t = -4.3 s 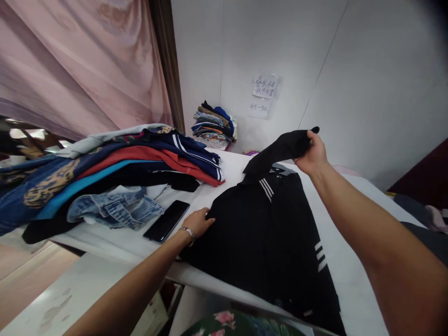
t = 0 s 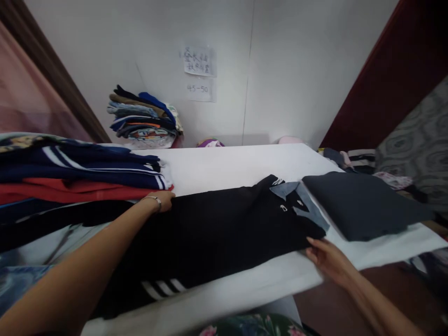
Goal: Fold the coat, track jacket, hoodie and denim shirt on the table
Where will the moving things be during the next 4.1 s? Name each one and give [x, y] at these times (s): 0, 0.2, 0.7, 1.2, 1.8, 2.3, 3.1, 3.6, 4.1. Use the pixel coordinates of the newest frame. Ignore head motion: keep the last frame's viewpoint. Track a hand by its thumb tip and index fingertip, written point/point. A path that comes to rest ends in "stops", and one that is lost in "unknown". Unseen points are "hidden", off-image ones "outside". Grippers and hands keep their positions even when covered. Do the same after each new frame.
black collared top with white stripes: [214, 233] [215, 235] [219, 234] [215, 234] [218, 234] [217, 236] [227, 235] [229, 228] [228, 226]
left hand: [168, 208]/[175, 203] [172, 206]/[180, 198] [176, 218]/[175, 206] [166, 234]/[169, 229] [178, 223]/[179, 215] [165, 173]/[161, 176] [160, 235]/[166, 224] [149, 184]/[150, 183] [160, 186]/[160, 180]
right hand: [307, 239]/[313, 238] [319, 262]/[321, 264] [277, 194]/[266, 181] [264, 194]/[256, 197] [257, 179]/[255, 178] [261, 177]/[262, 180] [261, 179]/[264, 183] [263, 174]/[266, 179] [262, 181]/[262, 175]

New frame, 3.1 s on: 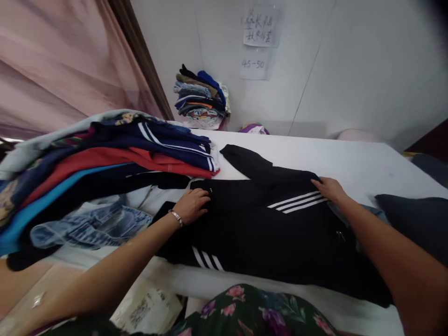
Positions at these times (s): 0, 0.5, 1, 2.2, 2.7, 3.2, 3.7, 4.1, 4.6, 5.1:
black collared top with white stripes: [262, 229] [266, 223] [265, 221] [267, 218] [256, 213] [256, 210] [257, 211] [256, 213] [265, 222] [268, 218]
left hand: [206, 210]/[211, 201] [202, 164]/[203, 162] [210, 167]/[210, 161] [208, 218]/[210, 204] [211, 226]/[214, 212] [207, 227]/[213, 216] [211, 226]/[212, 211] [211, 226]/[212, 209] [227, 196]/[225, 187] [240, 151]/[237, 148]
right hand: [311, 181]/[313, 185] [316, 175]/[318, 182] [314, 183]/[314, 176] [334, 244]/[332, 233] [359, 267]/[352, 251] [382, 275]/[375, 272] [372, 275]/[371, 252] [313, 262]/[312, 237] [300, 256]/[300, 233] [292, 253]/[289, 229]

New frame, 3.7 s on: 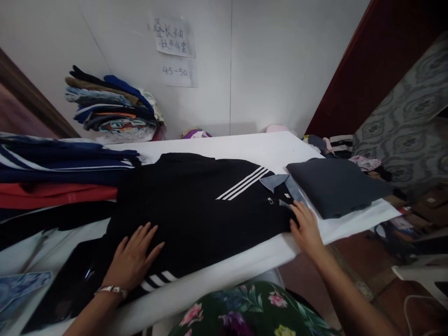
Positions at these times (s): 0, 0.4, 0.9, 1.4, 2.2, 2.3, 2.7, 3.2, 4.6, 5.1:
black collared top with white stripes: [204, 210] [205, 213] [213, 217] [218, 213] [216, 211] [214, 212] [202, 224] [214, 217] [219, 222] [209, 225]
left hand: [157, 247]/[157, 231] [158, 247]/[157, 229] [168, 207]/[166, 199] [177, 159]/[174, 158] [180, 135]/[181, 136] [185, 128]/[185, 129] [243, 172]/[245, 175] [171, 180]/[175, 166] [122, 240]/[134, 238] [154, 234]/[156, 225]
right hand: [290, 221]/[286, 206] [257, 231]/[254, 213] [247, 232]/[242, 213] [242, 233]/[235, 214] [242, 234]/[236, 215] [242, 234]/[236, 214] [240, 173]/[241, 164] [278, 121]/[270, 132] unknown

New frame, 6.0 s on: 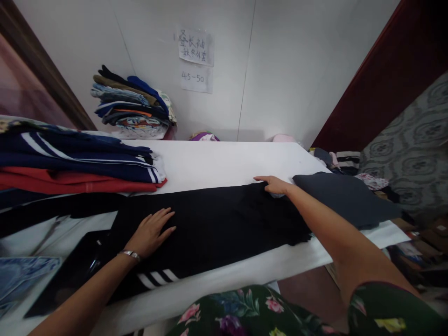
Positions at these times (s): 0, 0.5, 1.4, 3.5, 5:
black collared top with white stripes: [214, 226] [213, 226] [222, 229] [211, 225] [223, 228]
left hand: [173, 227]/[174, 214] [173, 227]/[174, 214] [208, 228]/[208, 209] [124, 183]/[117, 178] [145, 206]/[140, 204]
right hand: [269, 187]/[257, 179] [286, 202]/[277, 200] [343, 216]/[337, 214] [277, 194]/[271, 193] [225, 221]/[220, 207]

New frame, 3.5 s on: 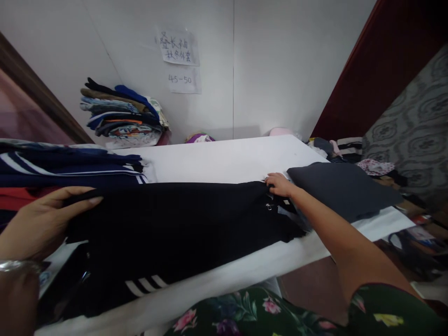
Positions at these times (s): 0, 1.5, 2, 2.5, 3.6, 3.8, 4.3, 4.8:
black collared top with white stripes: [199, 229] [216, 229] [217, 227] [222, 225] [203, 227] [205, 225] [205, 227] [206, 231]
left hand: [102, 195]/[97, 191] [135, 214]/[131, 213] [181, 218]/[174, 207] [180, 218]/[171, 207] [176, 217]/[169, 205] [177, 216]/[169, 205] [179, 216]/[171, 205] [180, 217]/[172, 206]
right hand: [271, 190]/[265, 189] [216, 223]/[212, 209] [231, 209]/[227, 200] [263, 188]/[264, 181] [244, 206]/[247, 196] [240, 223]/[242, 207] [251, 222]/[252, 206] [201, 238]/[200, 219]

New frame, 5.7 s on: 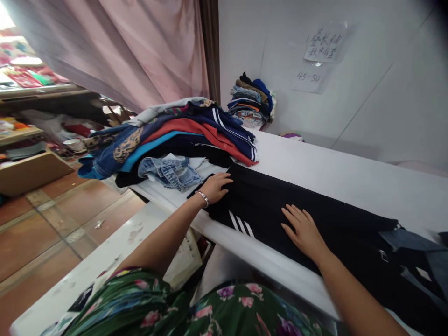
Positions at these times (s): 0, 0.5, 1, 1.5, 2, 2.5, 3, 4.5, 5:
black collared top with white stripes: [290, 222] [292, 221] [292, 216] [284, 217] [282, 214] [280, 211] [285, 211] [340, 235] [344, 239]
left hand: [227, 189]/[233, 181] [234, 190]/[240, 190] [230, 192]/[240, 186] [252, 184]/[249, 174] [251, 185]/[248, 175] [246, 173]/[241, 168] unknown
right hand: [284, 225]/[280, 209] [298, 226]/[282, 213] [285, 226]/[281, 216] [279, 225]/[278, 211] [341, 206]/[349, 201] [332, 208]/[337, 200] [279, 218]/[280, 203] [341, 210]/[325, 193] unknown

